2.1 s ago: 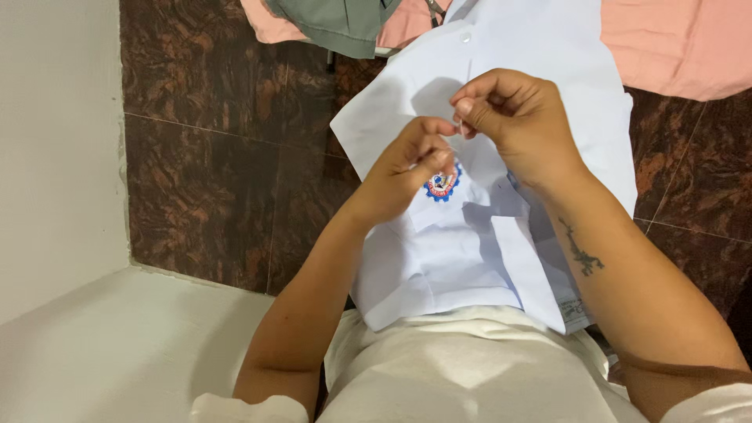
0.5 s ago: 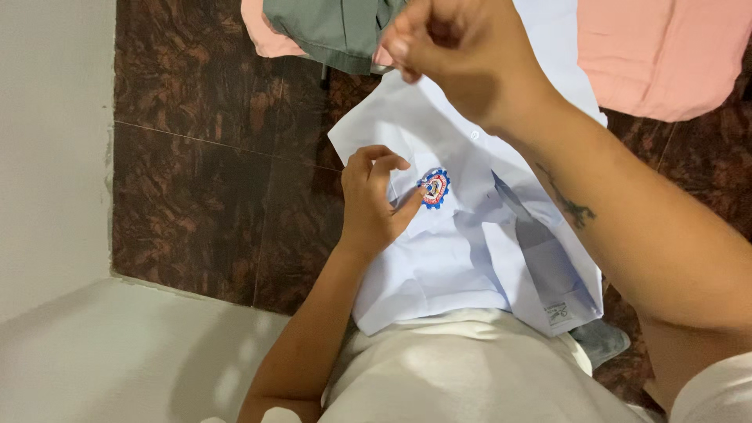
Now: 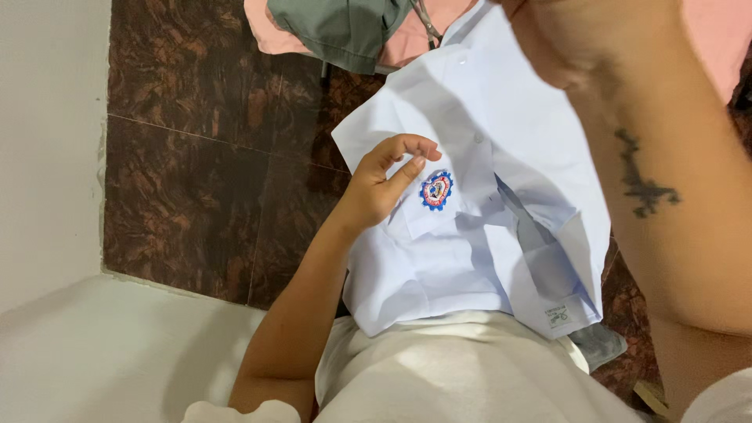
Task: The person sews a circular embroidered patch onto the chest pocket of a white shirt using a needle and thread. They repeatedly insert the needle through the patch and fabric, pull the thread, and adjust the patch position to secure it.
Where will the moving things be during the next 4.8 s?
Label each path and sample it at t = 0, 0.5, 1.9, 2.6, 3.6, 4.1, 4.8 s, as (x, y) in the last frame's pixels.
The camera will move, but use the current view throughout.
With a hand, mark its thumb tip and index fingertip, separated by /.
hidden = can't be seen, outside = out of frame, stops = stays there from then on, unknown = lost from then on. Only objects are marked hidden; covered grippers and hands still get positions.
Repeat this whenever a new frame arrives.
sewing needle with white thread: hidden hidden (448, 157) (449, 154) (573, 96) (587, 98) (611, 94)
left hand: (424, 164)/(426, 163) (421, 155)/(425, 163) (444, 132)/(444, 132) (408, 130)/(416, 127) (439, 164)/(442, 157) (474, 174)/(476, 152) (464, 173)/(463, 181)

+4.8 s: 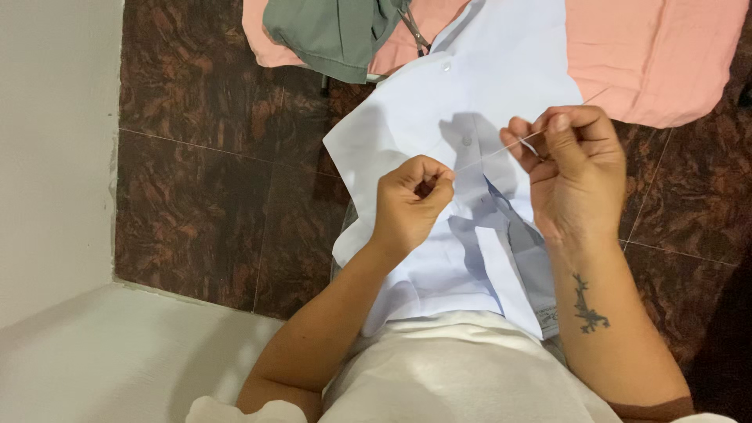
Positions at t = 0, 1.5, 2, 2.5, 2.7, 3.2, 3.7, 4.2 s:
sewing needle with white thread: (591, 99) hidden hidden hidden hidden (426, 166) (413, 168) (411, 174)
left hand: (451, 177)/(449, 185) (421, 205)/(413, 181) (424, 210)/(414, 183) (424, 205)/(424, 177) (418, 187)/(424, 175) (409, 184)/(393, 156) (414, 192)/(395, 160) (412, 192)/(397, 163)

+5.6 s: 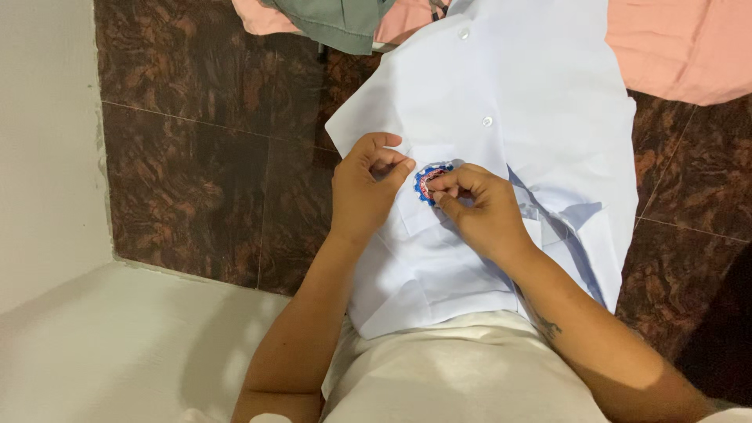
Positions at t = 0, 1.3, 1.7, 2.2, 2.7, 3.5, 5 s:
left hand: (411, 163)/(399, 143) (402, 166)/(394, 144) (411, 176)/(404, 148) (403, 169)/(408, 143) (400, 167)/(408, 144) (398, 166)/(407, 144) (414, 184)/(418, 171)

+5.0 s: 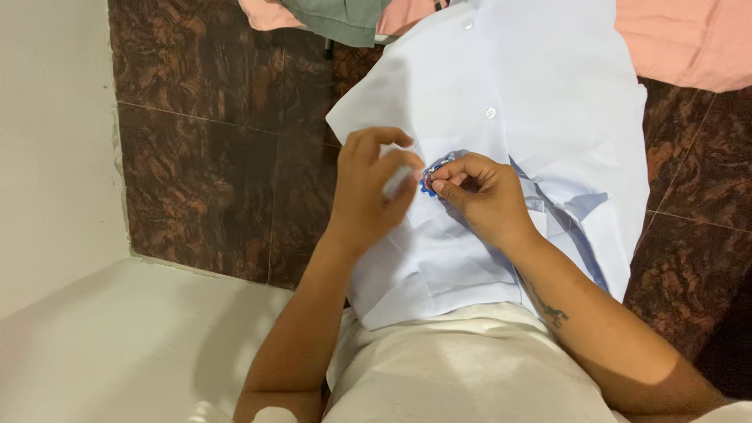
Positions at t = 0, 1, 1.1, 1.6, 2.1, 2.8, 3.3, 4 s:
sewing needle with white thread: (430, 179) (432, 178) (430, 180) (431, 178) (434, 178) (424, 167) (425, 176) (408, 156)
left hand: (412, 178)/(415, 165) (417, 157)/(409, 158) (417, 152)/(409, 155) (413, 154)/(405, 156) (410, 149)/(403, 154) (418, 159)/(413, 160) (399, 141)/(392, 148) (404, 142)/(399, 143)
right hand: (436, 184)/(434, 181) (438, 186)/(433, 180) (437, 186)/(432, 180) (435, 184)/(432, 179) (439, 183)/(435, 179) (428, 171)/(441, 169) (437, 180)/(433, 170) (416, 161)/(418, 154)

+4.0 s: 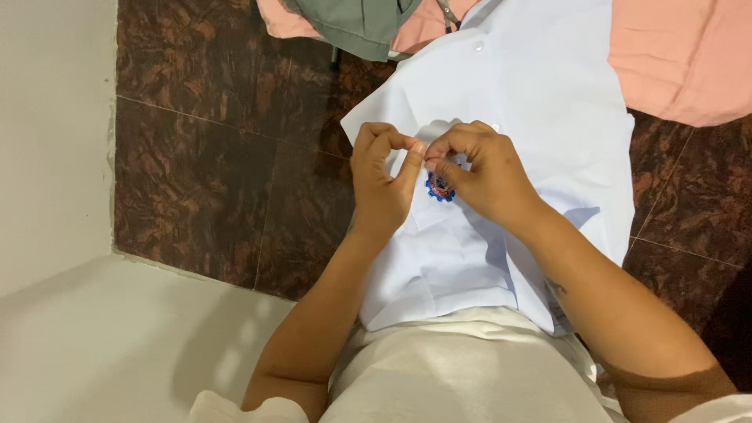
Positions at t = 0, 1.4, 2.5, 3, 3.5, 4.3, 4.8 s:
sewing needle with white thread: (424, 157) hidden hidden hidden hidden (437, 187) (439, 186)
round blue and red embroidered patch: (442, 183) (447, 178) (455, 181) (457, 180) (452, 182) stops
left hand: (422, 144)/(416, 145) (429, 178)/(429, 153) (439, 195)/(451, 178) (440, 198)/(450, 174) (425, 165)/(422, 171) (418, 141)/(423, 157) (421, 146)/(424, 158)
right hand: (431, 162)/(433, 156) outside/(572, 1) outside outside outside (446, 195)/(439, 189) (448, 196)/(440, 188)

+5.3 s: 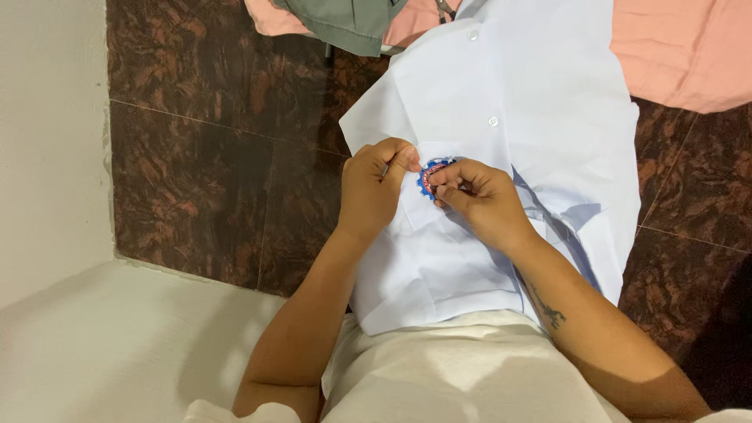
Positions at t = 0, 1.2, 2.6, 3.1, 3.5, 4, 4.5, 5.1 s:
left hand: (409, 147)/(414, 157) (411, 153)/(418, 163) (416, 173)/(425, 152) (430, 172)/(431, 171) (421, 155)/(419, 156) stops

